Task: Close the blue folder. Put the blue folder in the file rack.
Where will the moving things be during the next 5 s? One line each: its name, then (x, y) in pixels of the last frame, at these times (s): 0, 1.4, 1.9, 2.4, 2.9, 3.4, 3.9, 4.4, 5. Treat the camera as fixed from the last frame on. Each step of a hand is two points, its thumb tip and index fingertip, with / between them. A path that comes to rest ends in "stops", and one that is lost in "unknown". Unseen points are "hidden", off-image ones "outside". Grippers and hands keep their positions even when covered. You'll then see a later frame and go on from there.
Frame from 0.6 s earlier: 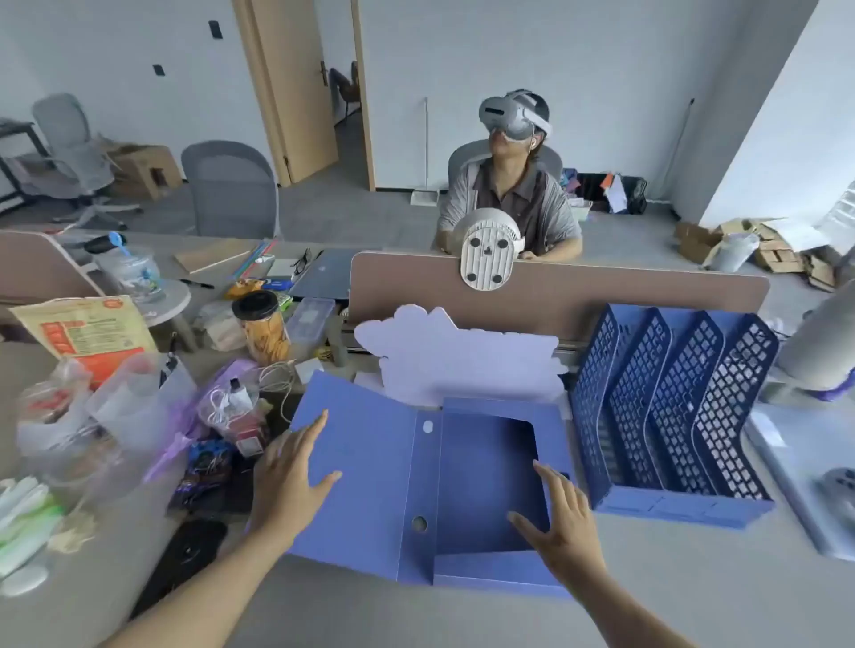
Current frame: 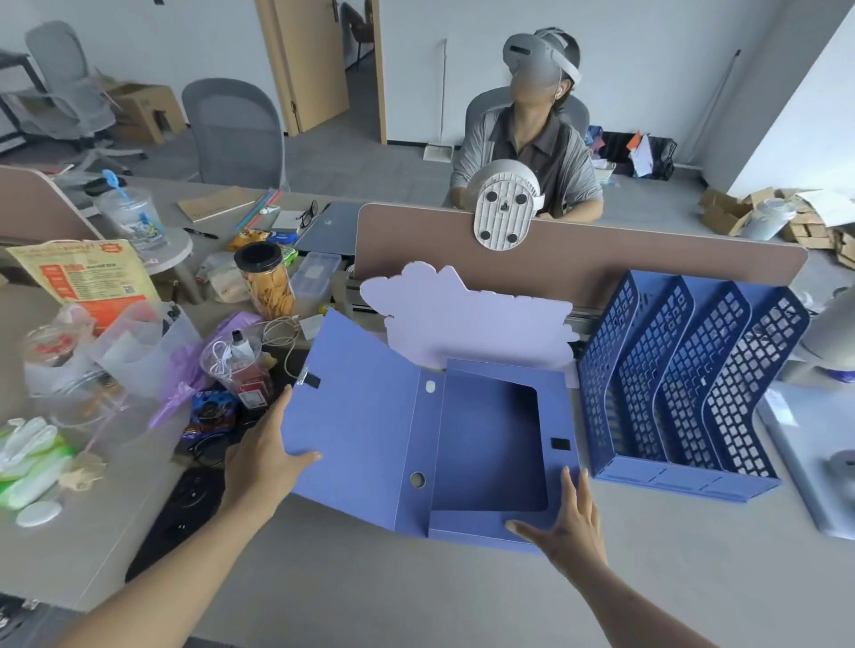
blue box folder: (448, 448) (492, 439) (500, 456) (504, 461) (505, 460) (472, 451) (550, 367) (766, 377) (727, 340)
left hand: (323, 454)/(288, 387) (476, 457)/(432, 401) (499, 493)/(457, 416) (502, 502)/(469, 420) (503, 502)/(470, 414) (460, 498)/(420, 415) (510, 420)/(485, 328) (714, 416)/(680, 327) (765, 302)/(707, 278)
right hand: (507, 521)/(569, 465) (538, 465)/(554, 408) (552, 501)/(572, 449) (557, 519)/(575, 460) (561, 496)/(579, 467) (521, 484)/(535, 452) (622, 384)/(677, 335) (854, 389)/outside (742, 366)/(843, 309)

